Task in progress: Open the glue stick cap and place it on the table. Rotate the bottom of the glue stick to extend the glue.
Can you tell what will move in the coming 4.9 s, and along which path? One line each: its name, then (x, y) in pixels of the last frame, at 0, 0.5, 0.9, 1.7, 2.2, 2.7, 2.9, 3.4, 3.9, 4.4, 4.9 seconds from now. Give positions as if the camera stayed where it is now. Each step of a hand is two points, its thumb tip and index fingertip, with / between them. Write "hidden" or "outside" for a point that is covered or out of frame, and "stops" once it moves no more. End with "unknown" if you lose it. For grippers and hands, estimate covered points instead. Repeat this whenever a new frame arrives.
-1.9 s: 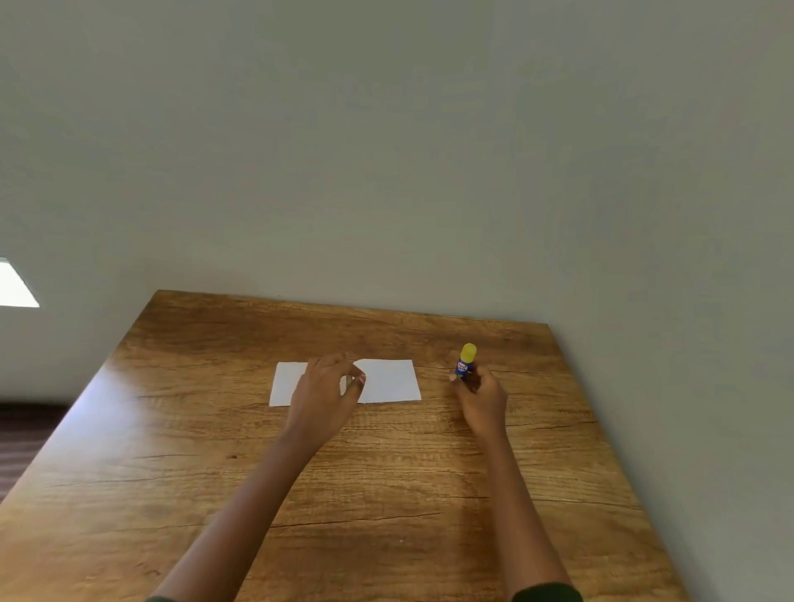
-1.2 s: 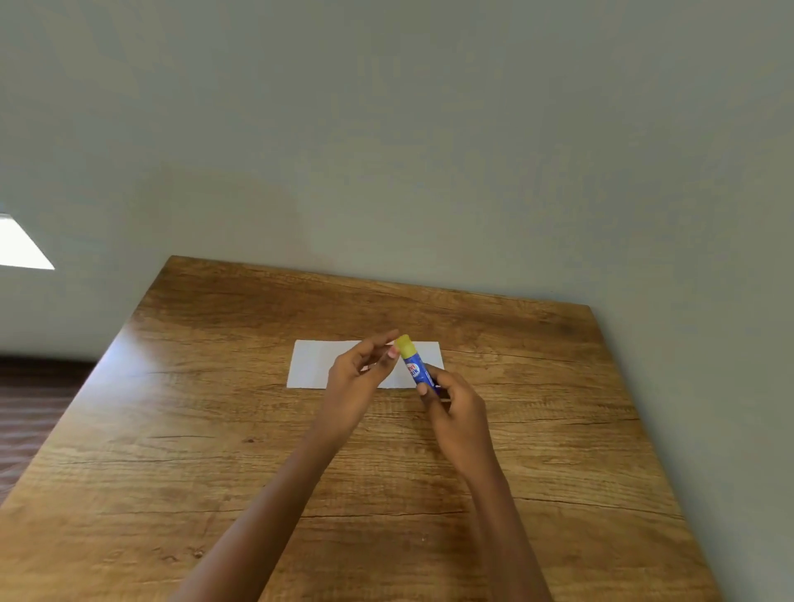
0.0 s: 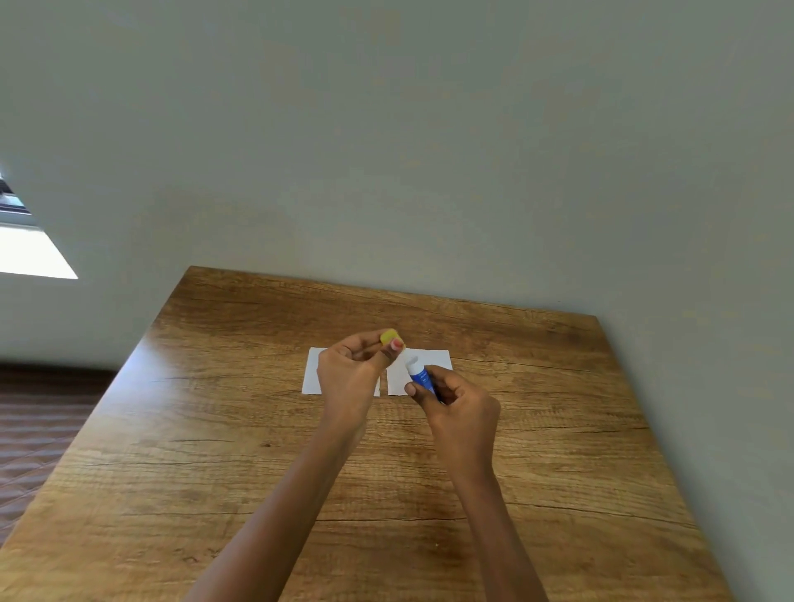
yellow glue cap: (390, 338) (334, 342) (282, 361) (287, 362) stops
left hand: (401, 340)/(394, 334) (348, 346)/(340, 337) (279, 361)/(285, 350) (357, 342)/(360, 323) (434, 374)/(427, 356) (424, 372)/(419, 360) (423, 372)/(421, 361) (420, 367)/(418, 354) stops
right hand: (407, 384)/(424, 362) (419, 382)/(438, 359) (405, 389)/(424, 364) (428, 373)/(431, 354) (413, 392)/(423, 369) (406, 407)/(430, 367) (412, 407)/(432, 356) (398, 400)/(420, 397) (395, 402)/(412, 387) (408, 395)/(403, 388) (394, 397)/(418, 386)

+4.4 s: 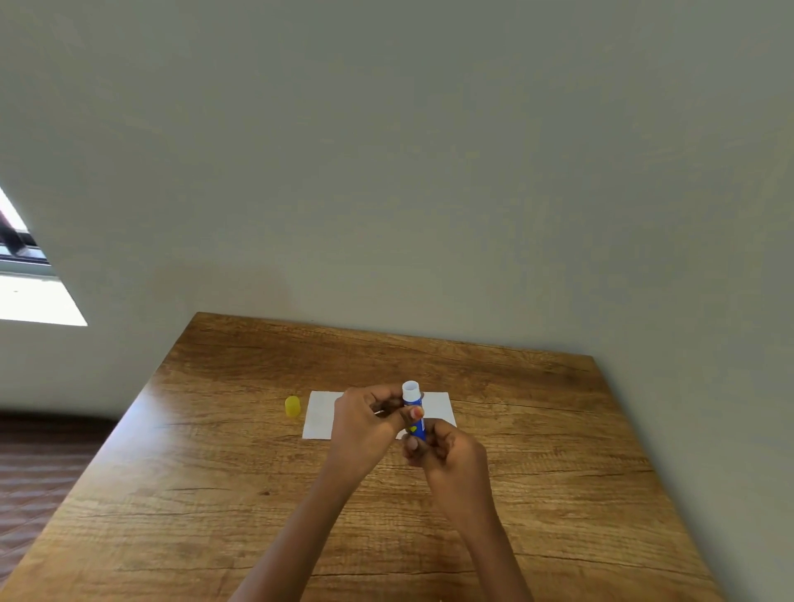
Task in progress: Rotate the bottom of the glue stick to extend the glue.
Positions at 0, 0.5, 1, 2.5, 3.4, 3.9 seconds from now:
blue glue stick: (414, 411) (411, 411) (406, 410) (408, 387) (415, 389) (420, 394)
left hand: (417, 409)/(419, 392) (416, 408)/(417, 391) (412, 404)/(412, 389) (413, 385)/(411, 368) (420, 385)/(418, 369) (422, 393)/(423, 379)
right hand: (408, 438)/(403, 431) (395, 440)/(418, 428) (403, 437)/(404, 420) (404, 414)/(409, 389) (394, 419)/(420, 397) (416, 421)/(408, 412)

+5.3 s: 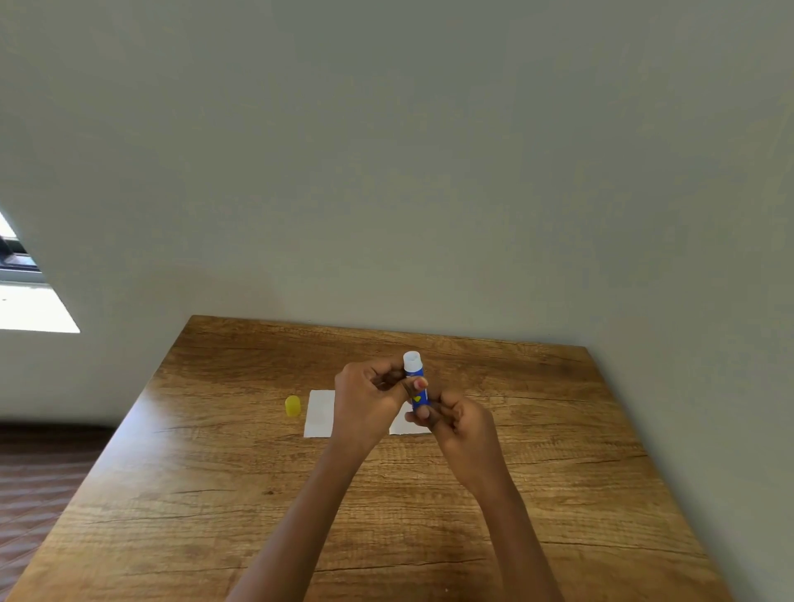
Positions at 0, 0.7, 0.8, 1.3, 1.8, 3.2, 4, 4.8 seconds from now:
right hand: (420, 411)/(412, 393) (416, 412)/(421, 396) (416, 412)/(418, 394) (409, 412)/(424, 403) (408, 409)/(420, 383) (415, 409)/(409, 391) (408, 408)/(408, 390) (405, 410)/(415, 392)

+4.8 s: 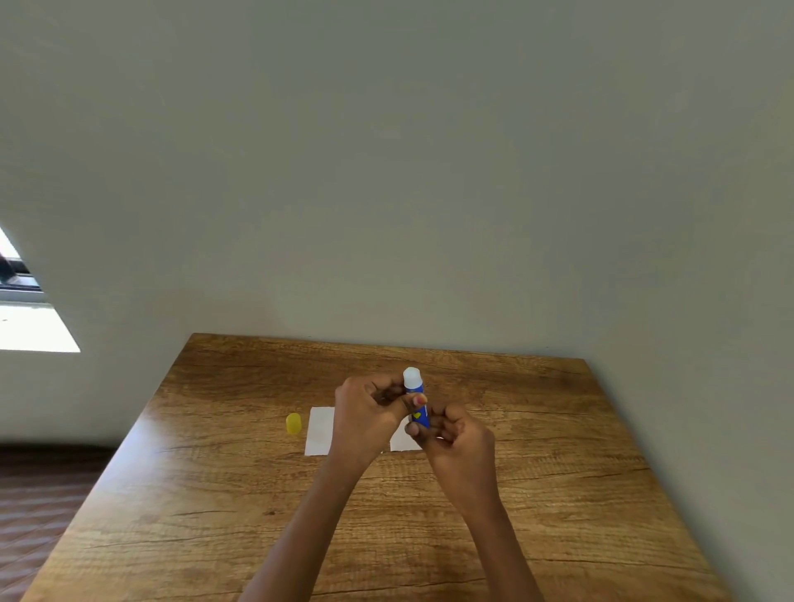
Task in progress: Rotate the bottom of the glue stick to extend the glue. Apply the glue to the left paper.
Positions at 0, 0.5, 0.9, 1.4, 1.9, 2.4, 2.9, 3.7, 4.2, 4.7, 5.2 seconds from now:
blue glue stick: (417, 398) (412, 400) (410, 401) (432, 397) (455, 403) (413, 418) (400, 411) (372, 433) (397, 419) (416, 406) (419, 403)
white rectangular paper: (344, 429) (344, 429) (344, 429) (344, 429) (372, 433) (391, 448) (384, 439) stops
white paper with rounded corner: (421, 427) (421, 427) (421, 427) (421, 427) (453, 414) stops
left hand: (420, 396)/(419, 380) (416, 395)/(415, 382) (414, 398)/(414, 385) (357, 420)/(346, 400) (377, 439)/(368, 404) (374, 451)/(370, 413) (366, 451)/(353, 425) (366, 453)/(350, 417) (367, 453)/(350, 423) (367, 454)/(350, 422) (359, 452)/(377, 425)
right hand: (406, 427)/(416, 409) (395, 428)/(413, 404) (399, 426)/(408, 409) (424, 415)/(434, 400) (451, 413)/(455, 406) (411, 428)/(412, 409) (397, 418)/(402, 393) (366, 433)/(368, 423) (389, 418)/(393, 419) (408, 405)/(413, 408) (412, 401)/(415, 402)

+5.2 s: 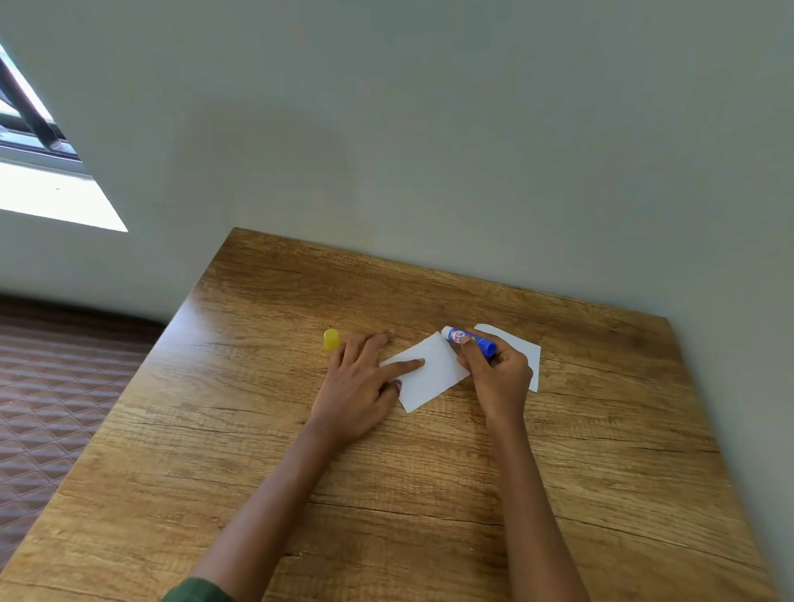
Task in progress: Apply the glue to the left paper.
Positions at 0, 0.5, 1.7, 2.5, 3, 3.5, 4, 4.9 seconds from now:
blue glue stick: (469, 341) (465, 341) (477, 362) (493, 386) (441, 415) (450, 408) (484, 389) (474, 378)
left hand: (396, 380)/(419, 355) (406, 372)/(418, 359) (405, 383)/(417, 351) (407, 383)/(418, 352) (406, 384)/(419, 353) (406, 385)/(417, 352) (405, 384)/(418, 353) (415, 379)/(419, 355)
right hand: (461, 337)/(465, 339) (456, 334)/(462, 335) (467, 359)/(474, 349) (485, 384)/(489, 375) (432, 417)/(435, 401) (439, 411)/(442, 397) (475, 386)/(481, 383) (471, 378)/(474, 364)

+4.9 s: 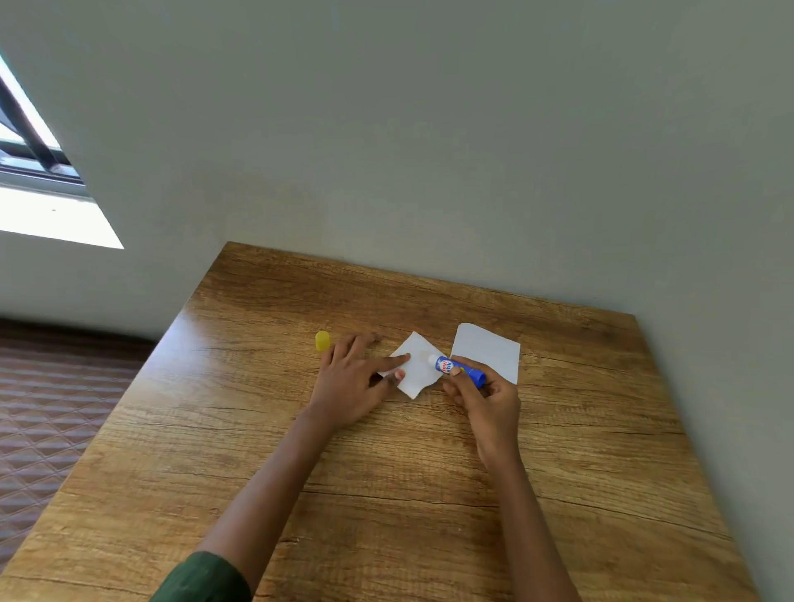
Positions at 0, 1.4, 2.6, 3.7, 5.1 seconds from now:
blue glue stick: (457, 370) (405, 367) (392, 364) (416, 392) (571, 368)
white rectangular paper: (414, 364) (405, 369) (406, 371) (407, 371) (398, 371)
left hand: (401, 372)/(405, 353) (375, 351)/(399, 357) (376, 348)/(406, 339) (383, 355)/(407, 339) (376, 359)/(401, 340)
right hand: (454, 370)/(456, 357) (398, 369)/(400, 357) (387, 364)/(385, 352) (405, 395)/(405, 384) (547, 376)/(574, 366)

